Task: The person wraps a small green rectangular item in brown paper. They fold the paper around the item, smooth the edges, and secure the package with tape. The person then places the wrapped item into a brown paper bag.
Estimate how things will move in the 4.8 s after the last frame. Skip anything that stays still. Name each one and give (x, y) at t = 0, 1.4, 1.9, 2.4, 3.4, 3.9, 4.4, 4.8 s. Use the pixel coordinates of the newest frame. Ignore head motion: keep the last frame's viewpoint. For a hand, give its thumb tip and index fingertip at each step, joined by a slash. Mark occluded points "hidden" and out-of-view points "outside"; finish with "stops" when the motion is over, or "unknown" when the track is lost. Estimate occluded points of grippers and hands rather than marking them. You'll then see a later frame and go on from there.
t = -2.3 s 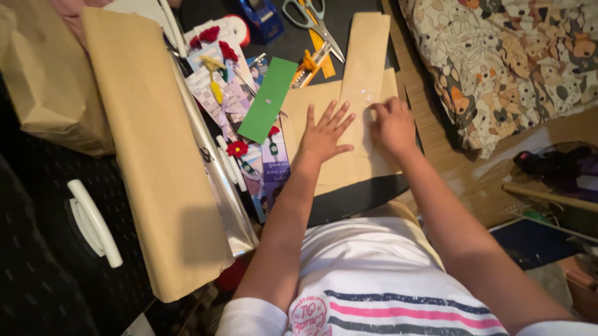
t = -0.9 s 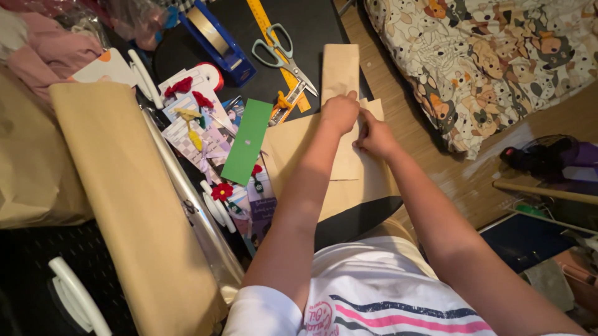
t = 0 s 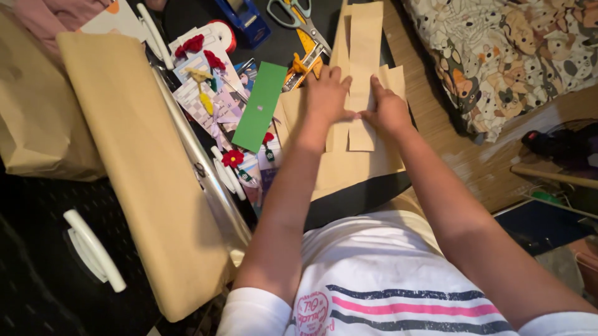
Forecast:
folded brown paper sleeve: (360, 78) (334, 81) (332, 80) (332, 83) (335, 90) (341, 83) stops
left hand: (355, 117)/(346, 79) (348, 141)/(345, 91) (345, 143)/(346, 83) (343, 144)/(343, 81) (317, 110)/(309, 102) (341, 137)/(336, 96) (344, 144)/(335, 94) (343, 143)/(335, 89)
right hand: (358, 118)/(376, 74) (353, 135)/(355, 102) (359, 122)/(351, 100) (352, 52)/(352, 28) (351, 103)/(345, 92) (344, 107)/(349, 107) (346, 103)/(350, 104) (347, 101)/(362, 98)

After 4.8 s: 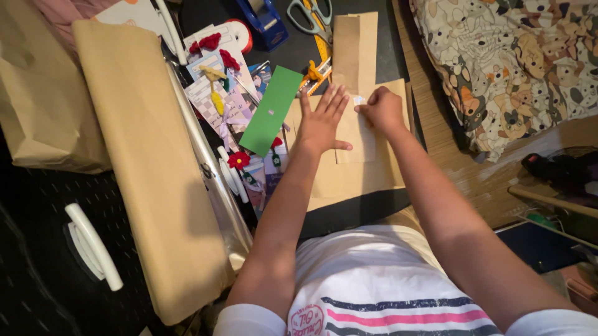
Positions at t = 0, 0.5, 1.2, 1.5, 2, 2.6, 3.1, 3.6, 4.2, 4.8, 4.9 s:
folded brown paper sleeve: (355, 88) (355, 92) (348, 104) (355, 108) (352, 108) (339, 70) (355, 55) (347, 83) (349, 82) (362, 59) (373, 54)
left hand: (350, 149)/(346, 95) (348, 153)/(348, 96) (340, 108)/(346, 98) (345, 87)/(347, 75) (339, 83)/(355, 60) (326, 75)/(330, 56) (334, 103)/(345, 88) (327, 133)/(335, 115) (334, 149)/(336, 136) (382, 63)/(392, 57) (377, 62)/(387, 51)
right hand: (357, 108)/(372, 105) (363, 94)/(368, 103) (358, 89)/(370, 85) (368, 100)/(368, 93) (352, 102)/(350, 84) (358, 116)/(357, 105) (351, 126)/(351, 117) (361, 138)/(375, 130) (357, 152)/(354, 127) (370, 94)/(391, 60) (374, 88)/(378, 75)

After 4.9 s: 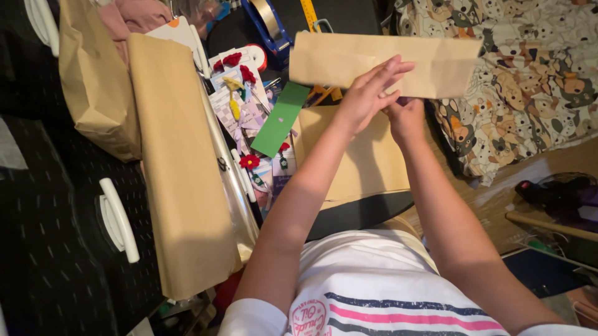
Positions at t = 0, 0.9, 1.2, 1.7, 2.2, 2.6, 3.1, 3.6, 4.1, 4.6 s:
folded brown paper sleeve: (383, 65) (357, 119) (358, 123) (359, 131) (361, 132) (361, 133) (358, 133) (355, 130) (360, 92) (358, 80)
left hand: (388, 70)/(397, 62) (327, 135)/(338, 133) (346, 146)/(345, 133) (356, 154)/(352, 131) (355, 155)/(351, 131) (355, 155)/(350, 130) (352, 156)/(351, 130) (333, 136)/(328, 122) (341, 112)/(333, 105) (346, 134)/(347, 127)
right hand: (383, 99)/(387, 87) (362, 127)/(350, 109) (362, 122)/(366, 117) (363, 129)/(367, 127) (365, 130)/(372, 128) (367, 131)/(372, 131) (364, 128)/(371, 123) (374, 125)/(367, 117) (370, 143)/(361, 123) (369, 149)/(359, 133)

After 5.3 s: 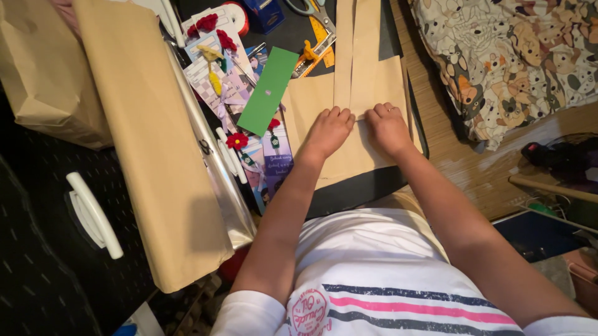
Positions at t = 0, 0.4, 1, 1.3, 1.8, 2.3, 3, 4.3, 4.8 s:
left hand: (344, 127)/(349, 119) (341, 123)/(345, 122) (344, 115)/(336, 117) (341, 123)/(345, 116) (344, 127)/(350, 122) (348, 117)/(345, 118) (337, 118)/(328, 108) (349, 121)/(346, 119) (348, 120)/(338, 115)
right hand: (372, 124)/(367, 117) (367, 127)/(366, 122) (363, 117)/(370, 116) (360, 130)/(360, 121) (369, 123)/(369, 121) (367, 120)/(368, 117) (367, 117)/(374, 115) (367, 121)/(365, 118) (365, 121)/(368, 120)

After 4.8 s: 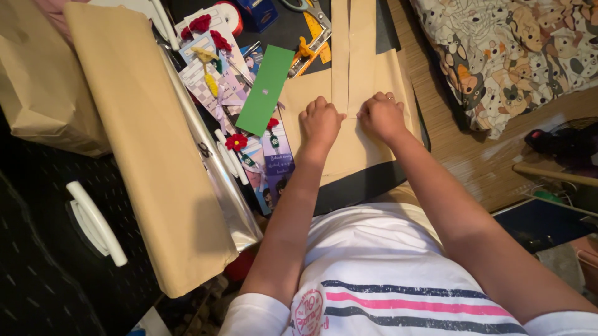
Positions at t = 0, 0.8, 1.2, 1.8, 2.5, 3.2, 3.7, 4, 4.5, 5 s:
folded brown paper sleeve: (354, 50) (352, 51) (353, 50) (348, 48) (349, 48) (351, 48) (353, 46) (370, 32) (326, 8) (320, 8)
left hand: (344, 116)/(334, 112) (350, 115)/(343, 112) (332, 112)/(330, 110) (349, 121)/(348, 118) (345, 111)/(337, 110) (359, 136)/(352, 114) (334, 108)/(327, 104) (337, 90)/(327, 84) (276, 64)/(272, 40) (278, 59)/(270, 37)
right hand: (361, 116)/(365, 115) (360, 118)/(363, 116) (358, 115)/(366, 112) (380, 105)/(378, 103) (360, 110)/(364, 108) (368, 113)/(382, 109) (370, 121)/(369, 111) (355, 102)/(355, 98) outside outside

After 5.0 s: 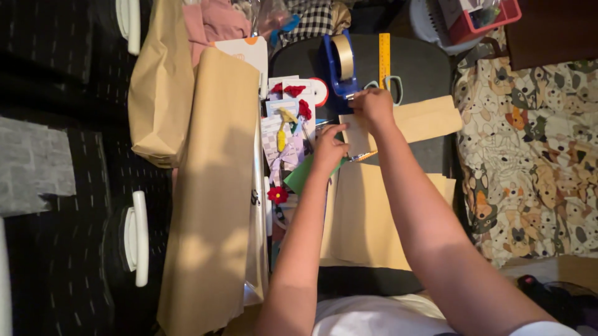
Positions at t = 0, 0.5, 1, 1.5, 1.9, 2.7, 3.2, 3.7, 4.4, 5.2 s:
folded brown paper sleeve: (402, 124) (406, 130) (407, 134) (438, 185) stops
piece of clear tape: hidden (353, 97) (370, 135) (389, 181) (384, 197) (384, 198) (377, 196) stops
left hand: (346, 146)/(347, 126) (346, 152)/(348, 132) (345, 153)/(345, 133) (375, 203)/(376, 183) (368, 204)/(372, 182) (375, 210)/(376, 191) (374, 217)/(368, 189) (374, 218)/(365, 183) (373, 217)/(366, 183) (373, 217)/(373, 192)
right hand: (357, 96)/(355, 95) (357, 99)/(355, 102) (348, 106)/(347, 104) (400, 176)/(398, 174) (393, 198)/(392, 194) (398, 193)/(406, 178) (383, 196)/(392, 187) (375, 195)/(389, 188) (377, 195)/(390, 188) (375, 192)/(394, 187)

